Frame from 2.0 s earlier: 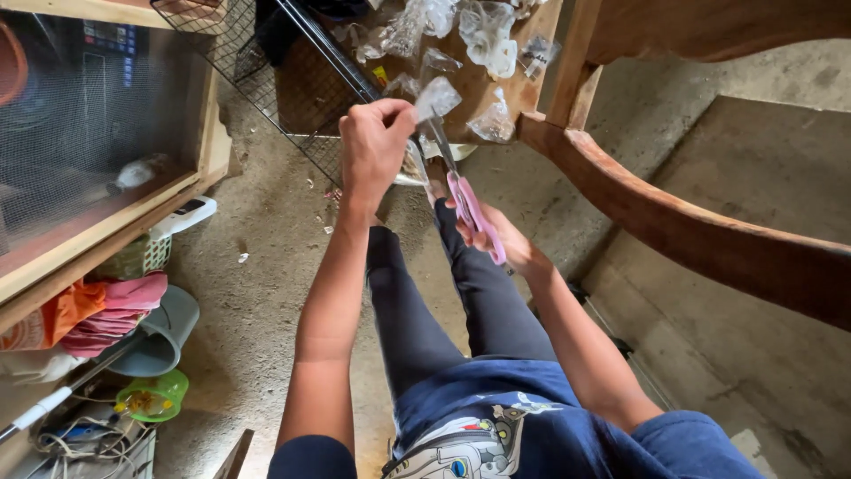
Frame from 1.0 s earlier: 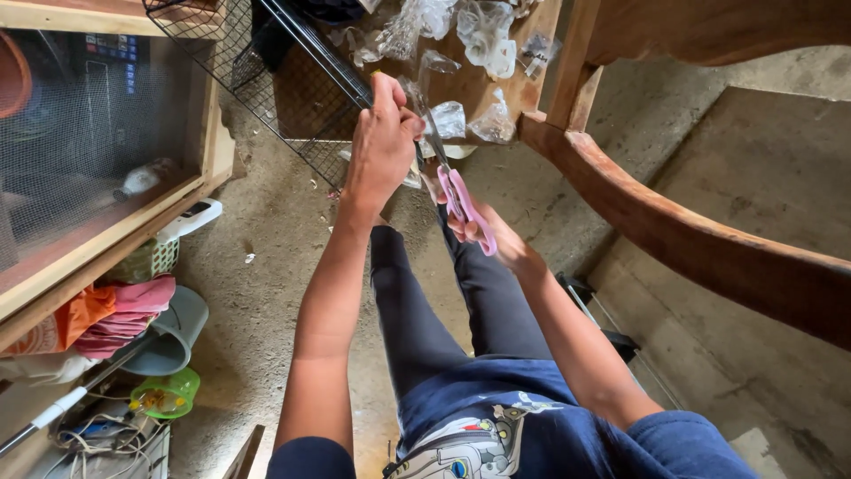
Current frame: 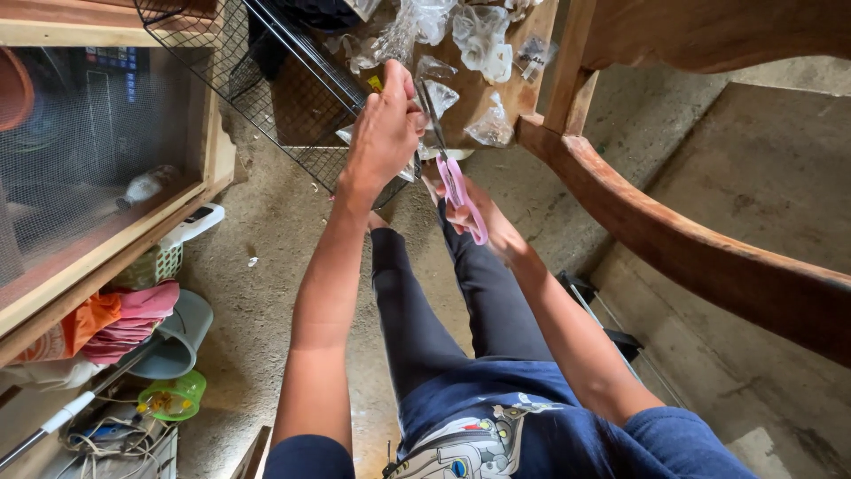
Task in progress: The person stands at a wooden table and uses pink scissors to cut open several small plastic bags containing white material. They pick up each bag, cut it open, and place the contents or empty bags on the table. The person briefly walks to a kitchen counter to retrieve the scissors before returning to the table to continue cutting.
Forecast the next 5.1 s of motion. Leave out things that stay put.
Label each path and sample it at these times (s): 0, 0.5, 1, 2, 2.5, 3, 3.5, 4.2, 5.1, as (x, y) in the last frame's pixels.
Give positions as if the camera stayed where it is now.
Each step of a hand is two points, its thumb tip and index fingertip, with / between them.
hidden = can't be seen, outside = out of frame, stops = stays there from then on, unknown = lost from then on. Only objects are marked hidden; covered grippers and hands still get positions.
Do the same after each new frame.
pink-handled scissors: (448, 166) (447, 162) (453, 135) (472, 127) (484, 127) (487, 236) (504, 237) (502, 232) (500, 183)
small clear plastic packet: (415, 117) (409, 114) (389, 135) (364, 145) (372, 134) stops
small clear bag of white pieces: (489, 125) (489, 125) (489, 125) (489, 125) (489, 125) (489, 125) (498, 121) (462, 120) (332, 154)
left hand: (414, 109)/(411, 98) (413, 105)/(407, 90) (381, 100)/(377, 97) (370, 138)/(356, 138) (363, 151)/(366, 149) (479, 117)/(480, 101) (505, 105)/(485, 87) (462, 125)/(446, 88) (349, 158)/(345, 145)
right hand: (450, 208)/(437, 190) (450, 207)/(449, 200) (461, 160)/(443, 168) (484, 142)/(451, 153) (533, 145)/(448, 154) (492, 276)/(499, 242) (501, 274)/(514, 249) (499, 263)/(512, 238) (495, 212)/(513, 194)

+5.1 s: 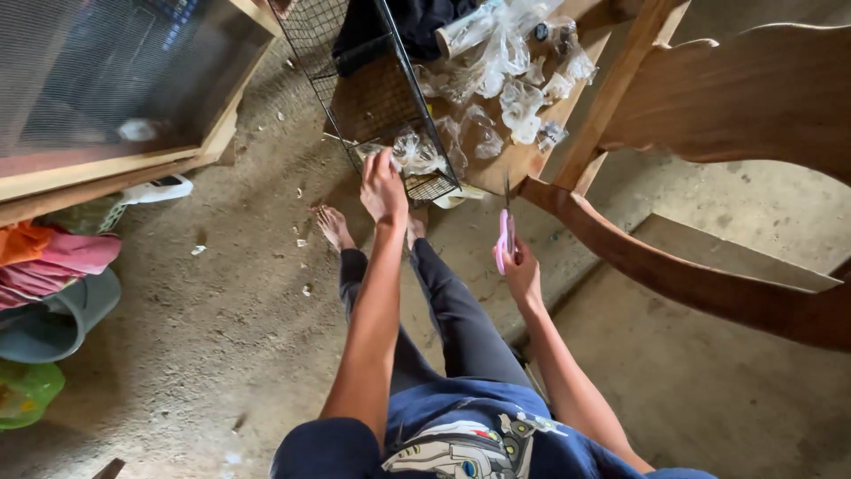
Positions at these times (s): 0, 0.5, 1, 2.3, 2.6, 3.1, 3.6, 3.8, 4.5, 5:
pink-handled scissors: (507, 224) (500, 226) (504, 250) (539, 146) (572, 156) (503, 204) (502, 186) (500, 184) (501, 178) (497, 169)
small knotted clear plastic bag: hidden hidden (496, 85) (496, 157) (490, 136) (502, 135) (492, 139) (490, 137) (490, 131) (478, 128)
left hand: (391, 165)/(393, 152) (394, 166)/(398, 139) (527, 111)/(510, 74) (494, 178)/(496, 173) (471, 141)/(471, 139) (494, 130)/(496, 125) (488, 140)/(489, 140) (486, 136)/(488, 136) (490, 118)/(493, 118) (474, 112)/(482, 98)
right hand: (499, 246)/(513, 236) (493, 245)/(502, 238) (497, 273)/(504, 261) (509, 145)/(538, 131) (535, 156)/(574, 140) (506, 232)/(488, 236) (509, 205)/(483, 214) (506, 207)/(483, 211) (496, 197)/(491, 211) (496, 187)/(503, 164)

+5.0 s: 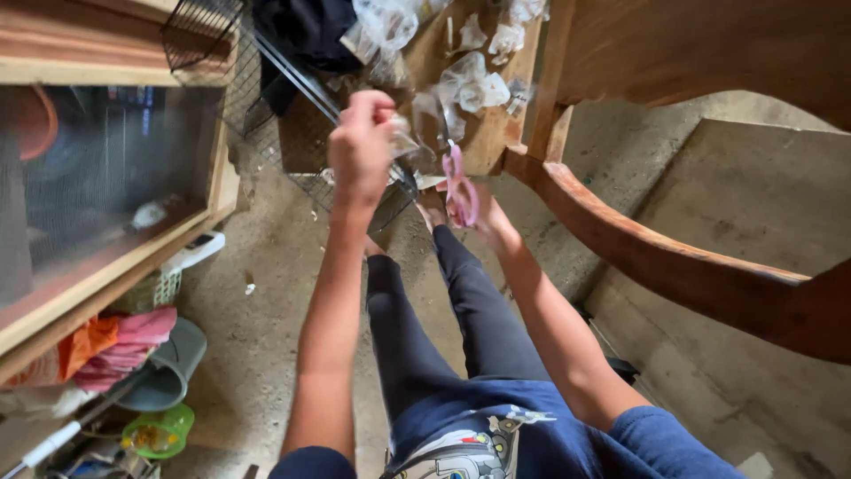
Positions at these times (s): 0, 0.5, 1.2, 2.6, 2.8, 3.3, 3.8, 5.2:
pink-handled scissors: (453, 160) (470, 158) (467, 160) (480, 224) (513, 190) (466, 153) (485, 190) (454, 180)
small knotted clear plastic bag: (398, 137) (327, 201) (355, 181) hidden hidden hidden hidden hidden
small clear bag with a long loose top: (527, 1) (527, 1) hidden outside (492, 76) (431, 194) (411, 141) (441, 118)
left hand: (389, 121)/(388, 106) (323, 209)/(316, 208) (349, 184)/(347, 190) outside (460, 105)/(472, 113) (427, 210)/(434, 210) (386, 159)/(388, 149) (434, 109)/(435, 113)
right hand: (453, 182)/(462, 148) (464, 172)/(454, 181) (455, 177)/(450, 187) (462, 254)/(470, 226) (477, 217)/(498, 188) (429, 185)/(456, 155) (460, 212)/(469, 193) (454, 212)/(451, 213)

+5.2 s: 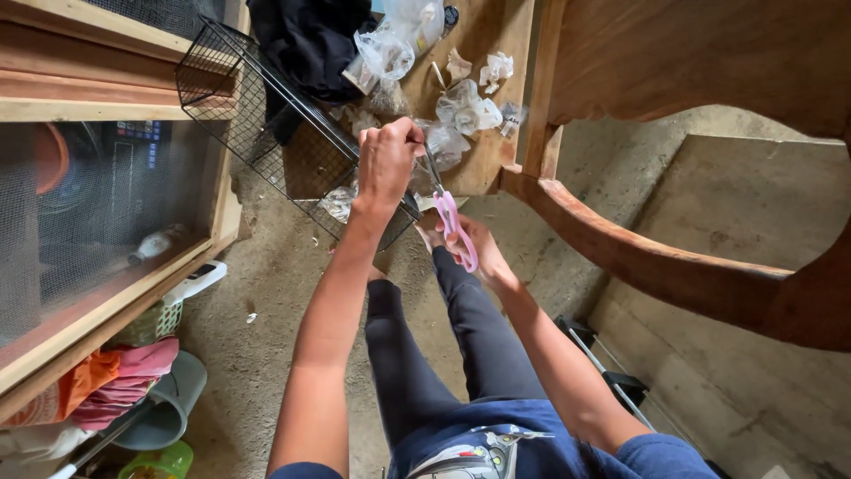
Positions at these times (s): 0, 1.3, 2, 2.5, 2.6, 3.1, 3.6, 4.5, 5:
pink-handled scissors: (444, 204) (446, 199) (476, 194) (476, 200) (475, 206) (483, 214) (489, 213) (413, 165) (425, 150)
small clear bag with a long loose top: (429, 146) (430, 136) (354, 232) hidden hidden hidden hidden hidden hidden
clear bag of brownish bits: (390, 98) (390, 98) (390, 98) (390, 98) (390, 98) (390, 98) (378, 77) (346, 249) (336, 297)
left hand: (423, 138)/(423, 142) (429, 138)/(419, 124) (341, 237)/(330, 243) (371, 141)/(366, 143) (389, 127)/(389, 118) (402, 133)/(416, 120) (418, 101)/(392, 43) (361, 266)/(305, 231) (332, 309)/(331, 297)
right hand: (445, 233)/(443, 235) (445, 226)/(443, 225) (453, 216)/(463, 229) (451, 232)/(462, 227) (453, 233)/(462, 227) (473, 238)/(502, 249) (490, 219)/(508, 250) (427, 187)/(431, 158) (433, 199)/(433, 195)

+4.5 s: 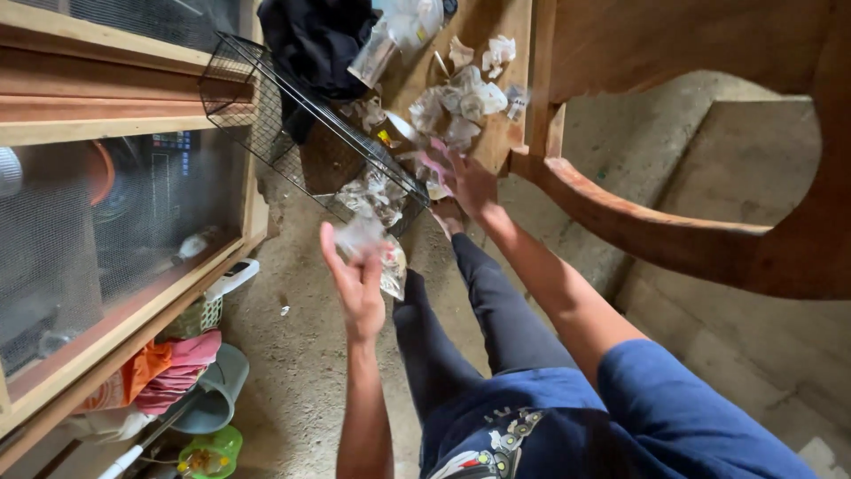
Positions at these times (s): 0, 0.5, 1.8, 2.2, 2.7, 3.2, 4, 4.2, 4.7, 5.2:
pink-handled scissors: (425, 157) (434, 135) hidden (439, 135) stops
clear bag of brownish bits: (362, 239) (357, 279) outside outside outside outside outside (178, 414) (281, 474) outside
left hand: (377, 254)/(325, 225) (353, 295)/(352, 283) outside outside outside outside outside (191, 461)/(176, 478) (275, 464)/(264, 466) outside
right hand: (438, 177)/(441, 149) (443, 188)/(442, 184) outside outside outside outside outside (216, 462)/(201, 462) outside outside/(276, 477)

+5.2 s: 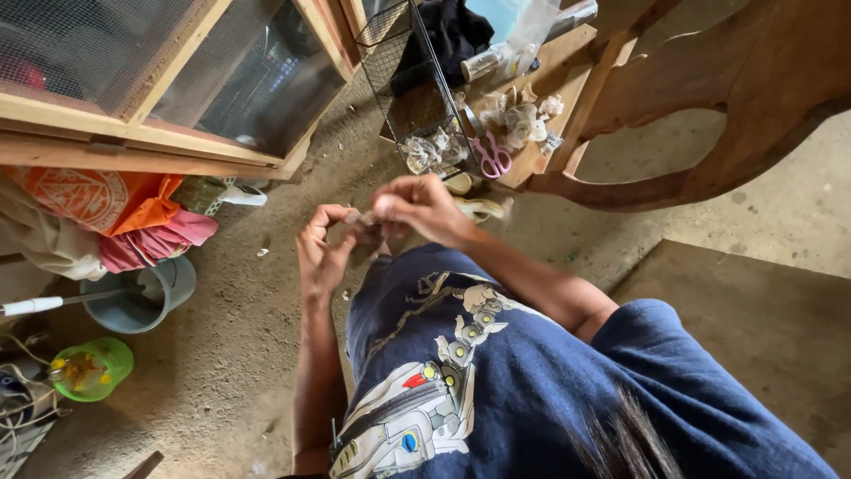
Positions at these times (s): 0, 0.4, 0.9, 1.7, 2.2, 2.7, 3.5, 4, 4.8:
clear bag of brownish bits: (364, 229) (374, 236) (365, 233) (409, 221) (455, 137) (456, 157) (457, 138) (457, 138) hidden
larger plastic bag of white material: (524, 125) (524, 125) (524, 125) (524, 125) (524, 125) (524, 125) (524, 125) (545, 98) (495, 110)
left hand: (366, 226)/(358, 225) (368, 235)/(368, 230) (347, 222)/(348, 216) (407, 218)/(405, 213) (451, 149)/(454, 147) (457, 166)/(460, 166) (447, 152)/(454, 151) (424, 173)/(431, 167) (488, 116)/(478, 102)
right hand: (375, 210)/(374, 207) (375, 229)/(369, 222) (364, 227)/(361, 224) (409, 215)/(408, 211) (529, 197)/(526, 190) (524, 215)/(523, 203) (524, 141)/(524, 142) (542, 109)/(553, 93) (509, 121)/(521, 83)

